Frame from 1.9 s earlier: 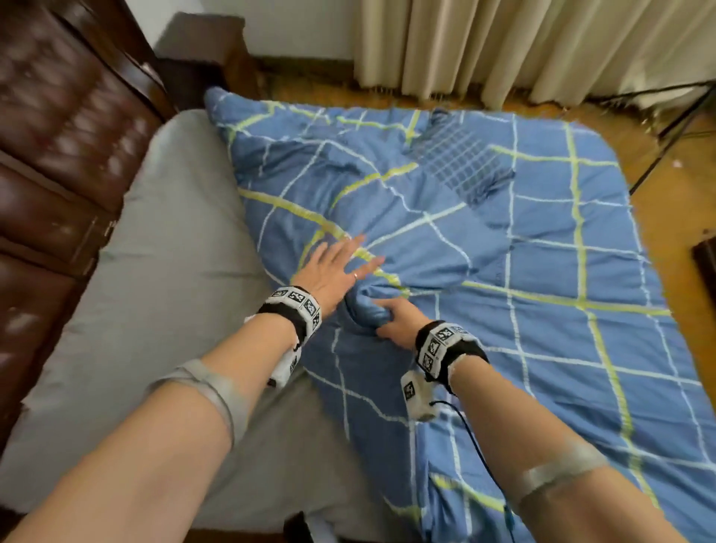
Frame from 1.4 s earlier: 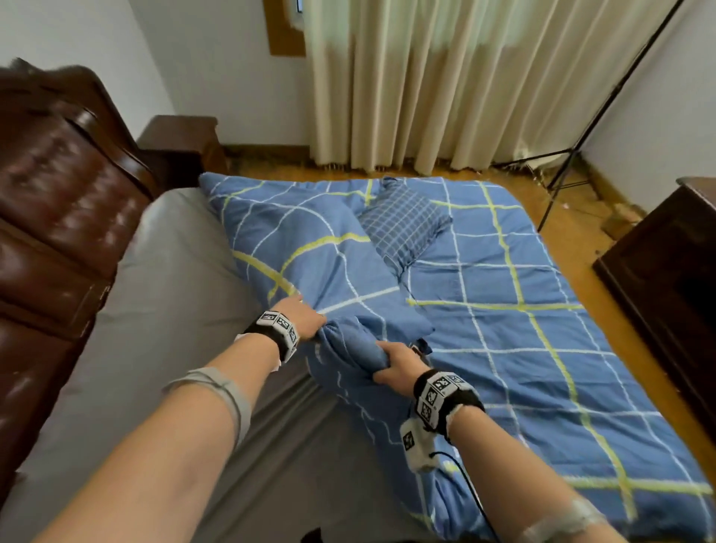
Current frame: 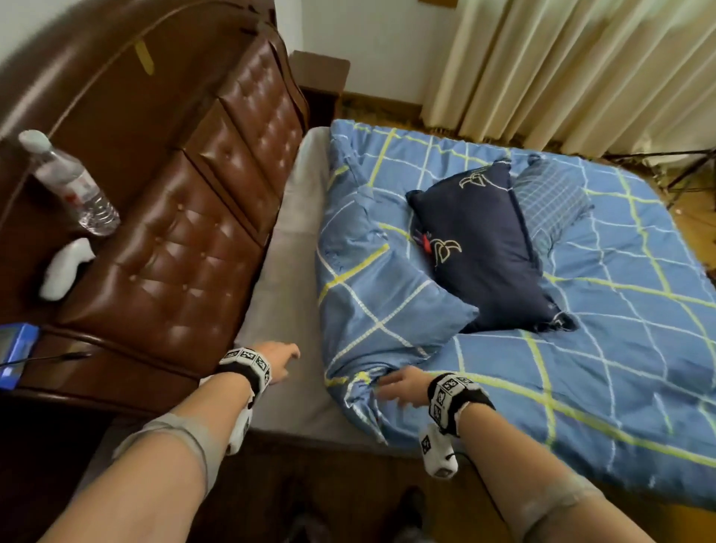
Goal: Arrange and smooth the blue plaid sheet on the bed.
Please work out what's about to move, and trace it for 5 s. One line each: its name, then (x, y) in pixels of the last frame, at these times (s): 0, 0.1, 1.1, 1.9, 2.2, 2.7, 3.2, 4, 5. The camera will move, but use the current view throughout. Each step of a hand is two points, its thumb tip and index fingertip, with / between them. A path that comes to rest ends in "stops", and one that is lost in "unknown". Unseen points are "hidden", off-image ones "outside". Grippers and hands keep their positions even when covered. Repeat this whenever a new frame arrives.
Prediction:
blue plaid sheet: (509, 341) (513, 344) (426, 290) (361, 295) (358, 338) (236, 359) (276, 353) (318, 355) (308, 388)
left hand: (290, 371)/(299, 356) (307, 358)/(316, 343) (341, 346)/(340, 322) (190, 339)/(192, 327) (139, 403)/(144, 384) (26, 485)/(42, 463) (76, 513)/(105, 487) (224, 438)/(175, 435) (164, 519)/(141, 510)
right hand: (375, 397)/(376, 386) (398, 383)/(402, 369) (395, 327)/(401, 332) (292, 378)/(300, 354) (283, 406)/(270, 393) (199, 444)/(193, 438) (203, 525)/(223, 467) (311, 456)/(321, 409) (288, 502)/(294, 488)

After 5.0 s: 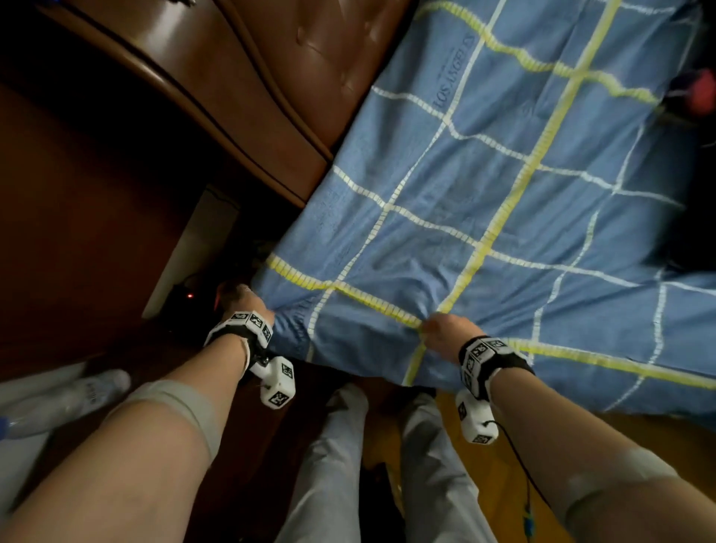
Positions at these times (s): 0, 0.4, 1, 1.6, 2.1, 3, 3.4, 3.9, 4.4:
blue plaid sheet: (515, 207) (562, 186) (562, 186) outside outside outside outside outside outside
left hand: (273, 311)/(246, 294) (387, 288)/(376, 266) outside outside outside outside outside outside outside
right hand: (421, 340)/(425, 327) (506, 359)/(506, 338) outside outside outside outside outside outside outside

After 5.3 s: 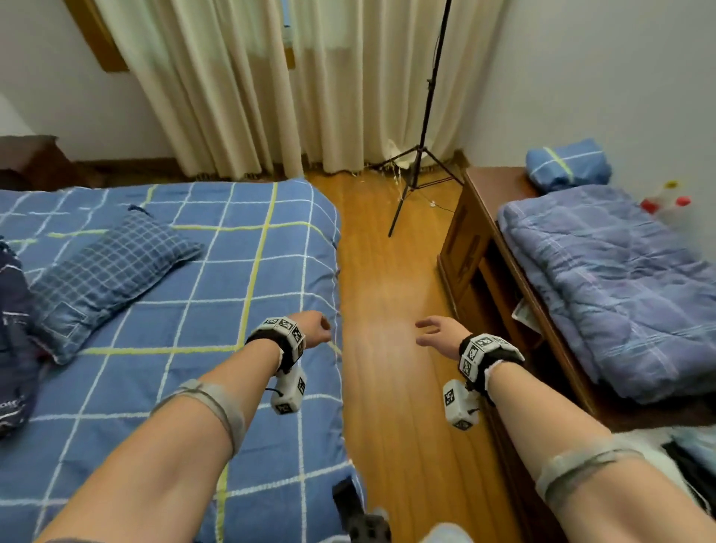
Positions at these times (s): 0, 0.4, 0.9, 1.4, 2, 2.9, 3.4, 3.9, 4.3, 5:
blue plaid sheet: (179, 325) (179, 325) (179, 325) (229, 356) (238, 355) (260, 278) (255, 261) (245, 246) (59, 312) (59, 312)
left hand: (329, 336)/(324, 338) (274, 289)/(262, 288) (280, 318)/(251, 327) (318, 364)/(280, 379) (322, 372)/(315, 378) (306, 250)/(298, 253) (310, 215)/(294, 215) (308, 203)/(290, 210) (270, 121)/(259, 130) (184, 70)/(174, 78)
right hand: (417, 344)/(416, 331) (336, 271)/(325, 257) (298, 263)/(273, 258) (317, 330)/(281, 331) (320, 328)/(313, 331) (302, 227)/(301, 230) (313, 203)/(300, 203) (303, 193)/(297, 188) (285, 119)/(278, 120) (196, 65)/(184, 64)

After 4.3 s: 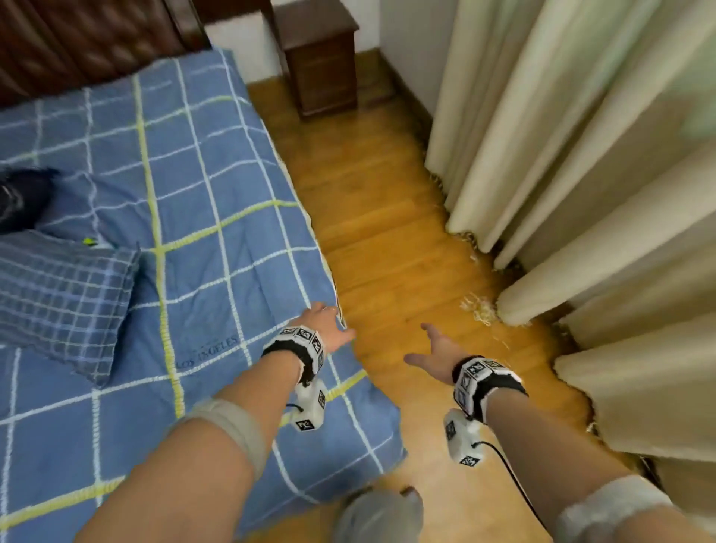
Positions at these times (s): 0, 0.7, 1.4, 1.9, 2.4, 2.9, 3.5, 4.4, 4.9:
blue plaid sheet: (179, 269) (179, 269) (179, 269) (179, 269) (179, 269) (123, 71) (136, 76) (187, 106) (192, 139)
left hand: (356, 331)/(337, 309) (329, 87)/(308, 89) outside outside (169, 51)/(153, 60) (174, 52)/(183, 67) (190, 58)/(186, 69) (236, 92)/(238, 99) (243, 134)/(263, 144)
right hand: (403, 354)/(422, 321) (404, 80)/(401, 59) outside outside (175, 47)/(170, 50) (191, 51)/(190, 55) (204, 47)/(197, 47) (223, 62)/(230, 66) (228, 105)/(247, 117)

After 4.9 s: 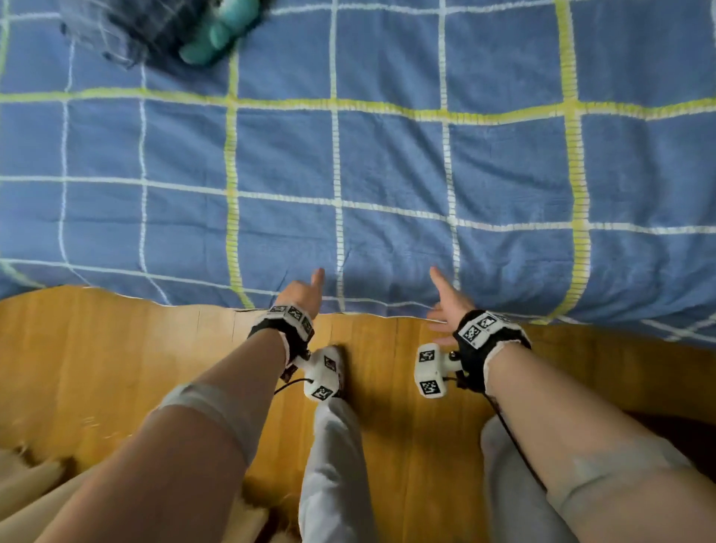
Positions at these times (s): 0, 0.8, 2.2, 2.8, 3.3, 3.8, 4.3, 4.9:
blue plaid sheet: (358, 162) (215, 180) (259, 172) (534, 134) (645, 96) (645, 99) (535, 145) (411, 174)
left hand: (322, 268)/(310, 298) (218, 280)/(225, 291) (181, 244)/(186, 255) (562, 310)/(588, 270) outside (714, 286)/outside (549, 292)/(544, 220) (379, 255)/(388, 289)
right hand: (428, 264)/(431, 295) (318, 272)/(335, 294) (263, 267)/(287, 278) (684, 369)/(654, 373) outside outside (690, 247)/(610, 267) (503, 264)/(471, 291)

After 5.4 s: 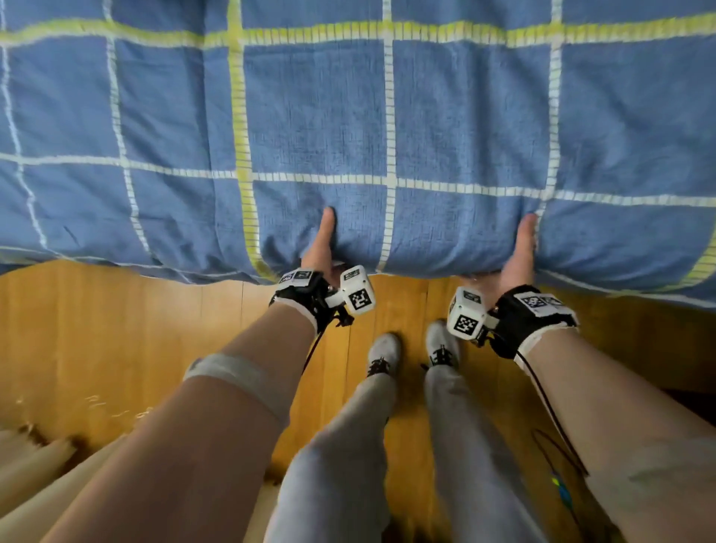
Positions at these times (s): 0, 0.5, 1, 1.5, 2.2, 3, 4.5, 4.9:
blue plaid sheet: (358, 140) (286, 135) (286, 135) (16, 135) outside outside outside outside
left hand: (338, 207)/(344, 235) (212, 309)/(219, 279) (112, 275)/(128, 267) (24, 260)/outside outside outside outside outside
right hand: (521, 208)/(481, 232) (270, 312)/(284, 308) (175, 258)/(229, 266) (58, 271)/(38, 197) outside outside outside outside

